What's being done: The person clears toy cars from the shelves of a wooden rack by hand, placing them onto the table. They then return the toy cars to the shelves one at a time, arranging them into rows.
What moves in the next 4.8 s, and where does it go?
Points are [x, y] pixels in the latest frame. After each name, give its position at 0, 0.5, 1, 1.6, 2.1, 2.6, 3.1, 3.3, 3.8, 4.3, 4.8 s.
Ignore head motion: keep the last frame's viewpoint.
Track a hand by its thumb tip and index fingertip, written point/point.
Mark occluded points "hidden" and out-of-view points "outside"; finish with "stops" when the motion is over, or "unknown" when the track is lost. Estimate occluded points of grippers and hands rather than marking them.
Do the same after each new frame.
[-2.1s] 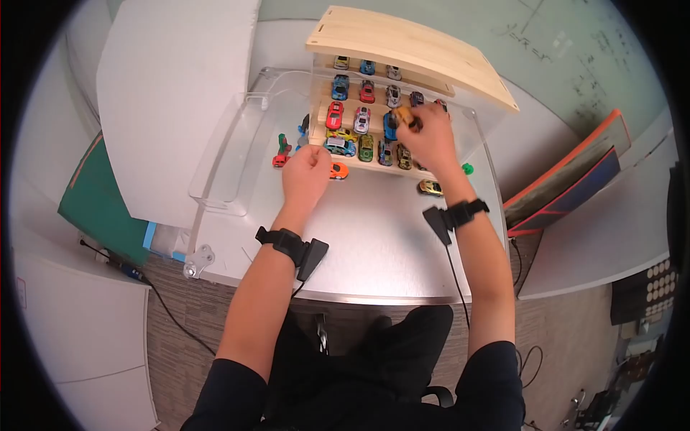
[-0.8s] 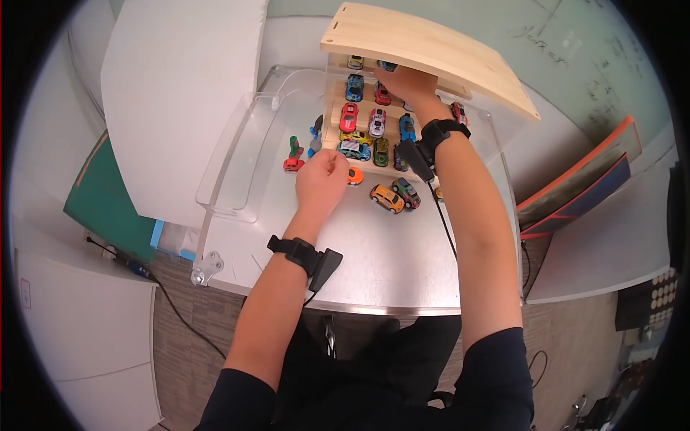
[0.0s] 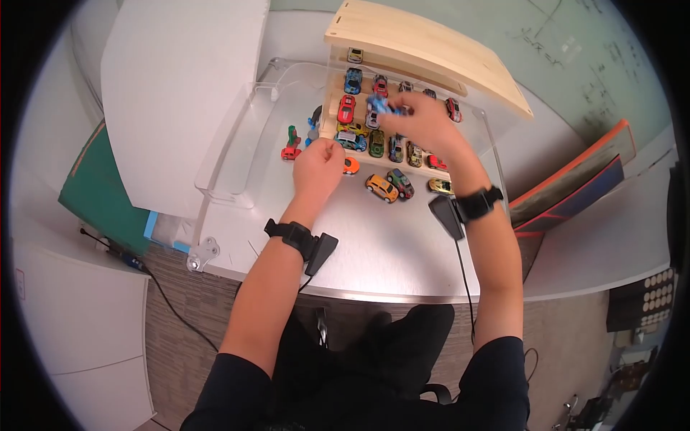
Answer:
bright blue patterned toy car: [382, 106] [420, 191] [413, 206] stops
white and purple toy car: [401, 110] [433, 187] [428, 191] stops
white, yellow and red toy car: [355, 55] [355, 55] [355, 55] [355, 55] [355, 55] [355, 55] [355, 55] [355, 55] [366, 58] [378, 61] [385, 156]
left hand: [339, 148]/[337, 150] [337, 146]/[334, 148] [338, 147]/[336, 150] [338, 146]/[335, 151] [337, 147]/[335, 151] [337, 146]/[334, 150] [344, 160]/[336, 159] [351, 161]/[346, 159] [386, 64]/[374, 47] [375, 62]/[368, 48] [373, 161]/[373, 141]
right hand: [384, 118]/[394, 112] [424, 203]/[427, 185] [424, 206]/[423, 185] [422, 209]/[422, 202] [452, 171]/[449, 170] [458, 177]/[456, 176] [453, 183]/[453, 183] stops

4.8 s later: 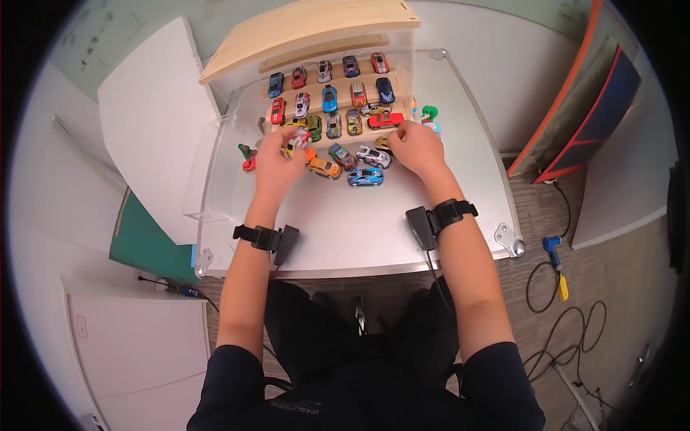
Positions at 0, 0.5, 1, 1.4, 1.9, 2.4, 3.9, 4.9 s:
white, yellow and red toy car: [295, 141] [298, 186] [288, 188] stops
red toy car with white stripes: [278, 110] [278, 110] [278, 110] [278, 110] [278, 110] hidden [333, 186] [329, 187]
white and pink toy car: [301, 105] [301, 105] [301, 105] [301, 105] [301, 105] [300, 101] [344, 200] [345, 201]
left hand: [298, 148]/[294, 130] [295, 165]/[294, 143] [284, 151]/[286, 149] [293, 152]/[295, 154] [294, 110]/[276, 101] [305, 105]/[288, 103] [331, 208]/[335, 189] [277, 138]/[281, 139]

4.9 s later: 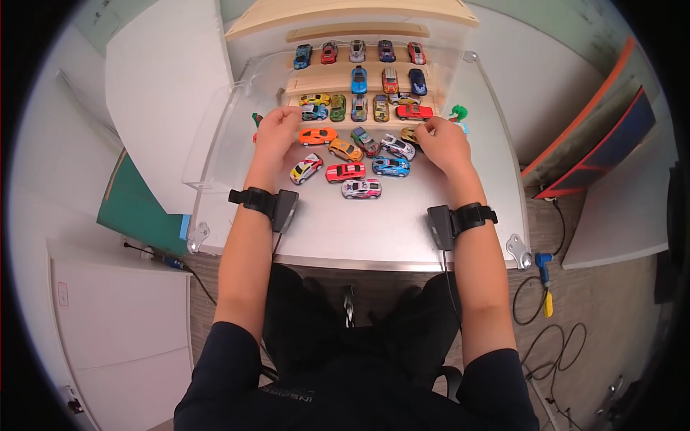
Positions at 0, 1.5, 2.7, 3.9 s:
left hand: [298, 112]/[301, 113] [316, 114]/[310, 95] [326, 120]/[309, 95] [318, 122]/[315, 109]

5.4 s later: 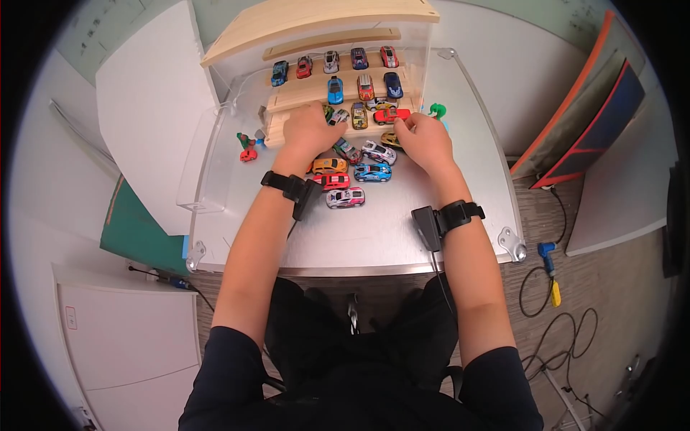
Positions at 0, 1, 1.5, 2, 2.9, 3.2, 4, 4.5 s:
olive green toy car: [329, 112] [351, 136] [399, 175] [397, 176] [406, 166] stops
gray patterned toy car: [339, 117] [368, 145] [402, 191] [405, 195] [398, 191] [398, 191] [408, 185] [392, 187]
left hand: [341, 127]/[318, 114] [364, 157]/[352, 126] [396, 201]/[402, 168] [399, 187]/[395, 175] [396, 168]/[395, 157] [400, 171]/[393, 160] [395, 185]/[389, 180] [385, 167]/[380, 162]
right hand: [398, 122]/[407, 133] [402, 120]/[410, 130] [417, 109]/[423, 119] stops

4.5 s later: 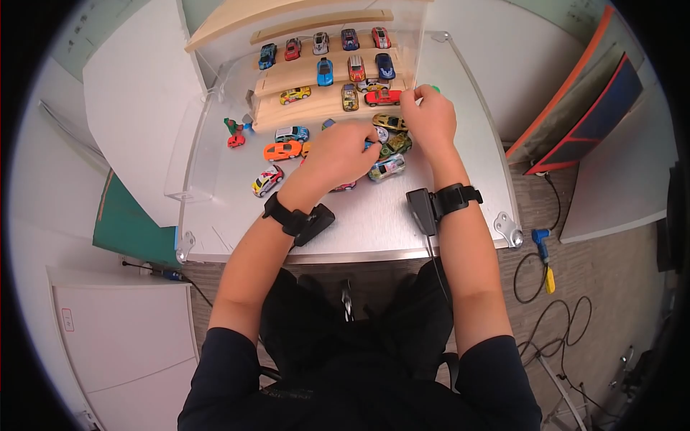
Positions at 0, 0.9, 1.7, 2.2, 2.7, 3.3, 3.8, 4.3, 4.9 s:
red and black toy car: [292, 48] [292, 48] [292, 48] [292, 48] [289, 45] [292, 46] [295, 66] [425, 118] [408, 145]
silver toy car: [320, 43] [320, 43] [320, 43] [320, 43] hidden hidden [296, 65] [423, 116] [443, 122]
left hand: [377, 149]/[372, 144] [300, 108]/[298, 102] [263, 117]/[262, 117] [258, 114]/[257, 112] [260, 113]/[260, 112] [262, 113]/[263, 112] [262, 115]/[263, 114] [257, 114]/[260, 114] [265, 116]/[265, 115]
right hand: [409, 92]/[413, 102] [410, 92]/[414, 102] [400, 94]/[409, 101] [308, 65]/[326, 44] [278, 52]/[311, 28] [286, 58]/[309, 45] [289, 78]/[303, 65] [413, 130]/[423, 121] [412, 132]/[416, 113]

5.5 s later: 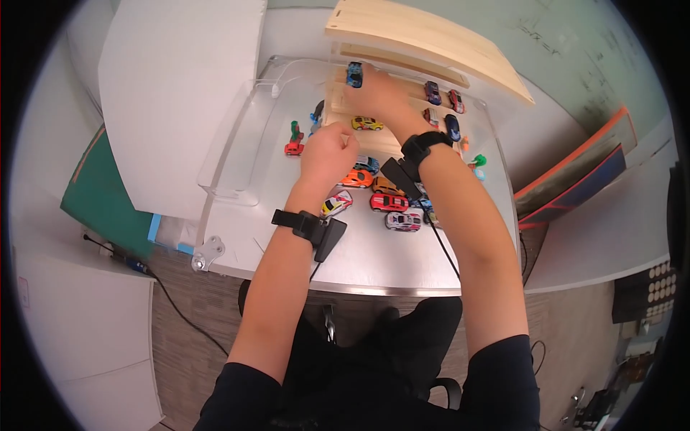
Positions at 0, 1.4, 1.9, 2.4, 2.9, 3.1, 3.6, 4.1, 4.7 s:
blue and black toy car: [355, 74] [367, 218] stops
red and silver toy car: [456, 101] [456, 101] [456, 101] [456, 101] [456, 101] [456, 96] [449, 96] [428, 98] [330, 156]
left hand: [353, 139]/[347, 134] [347, 137]/[342, 132] [345, 137]/[340, 132] [347, 122]/[342, 119] [464, 111]/[438, 84] [471, 108]/[439, 82] [459, 107]/[438, 89] [437, 109]/[428, 92] [339, 165]/[333, 148]
right hand: [348, 91]/[364, 71] [383, 232]/[384, 212] [460, 160]/[457, 162] [464, 168]/[462, 171] [468, 169]/[466, 176] [473, 168]/[470, 176] [474, 167]/[470, 174] [472, 166]/[467, 172] [467, 167]/[463, 172]

